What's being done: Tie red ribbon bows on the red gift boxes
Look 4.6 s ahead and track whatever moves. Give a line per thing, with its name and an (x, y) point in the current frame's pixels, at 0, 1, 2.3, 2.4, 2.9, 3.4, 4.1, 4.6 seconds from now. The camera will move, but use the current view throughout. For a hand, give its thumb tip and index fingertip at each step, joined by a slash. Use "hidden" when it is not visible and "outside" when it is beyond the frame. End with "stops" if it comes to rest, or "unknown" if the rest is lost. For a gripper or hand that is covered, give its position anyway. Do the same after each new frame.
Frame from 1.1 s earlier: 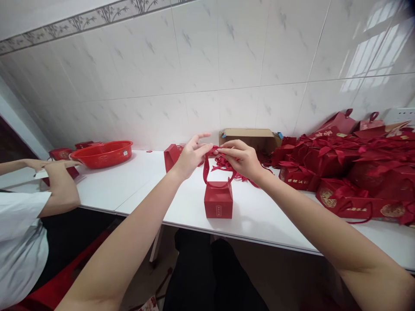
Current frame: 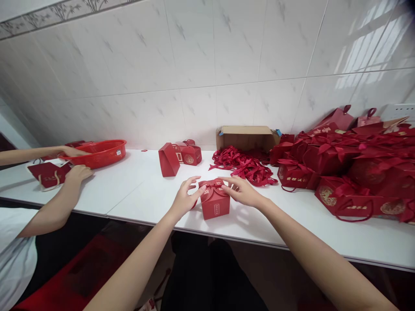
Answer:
red satin ribbon: (213, 186) (213, 189) (227, 179) (227, 179) (217, 184) (214, 184) stops
left hand: (204, 186)/(202, 179) (207, 189)/(200, 190) (221, 182)/(217, 176) (216, 180)/(215, 177) (210, 181)/(210, 176) (206, 183)/(202, 193) (209, 180)/(210, 179) (203, 179)/(203, 174)
right hand: (225, 186)/(220, 178) (216, 191)/(227, 188) (231, 176)/(227, 176) (233, 176)/(229, 175) (214, 181)/(213, 183) (214, 179)/(216, 182) (216, 180)/(214, 178) (212, 181)/(215, 186)

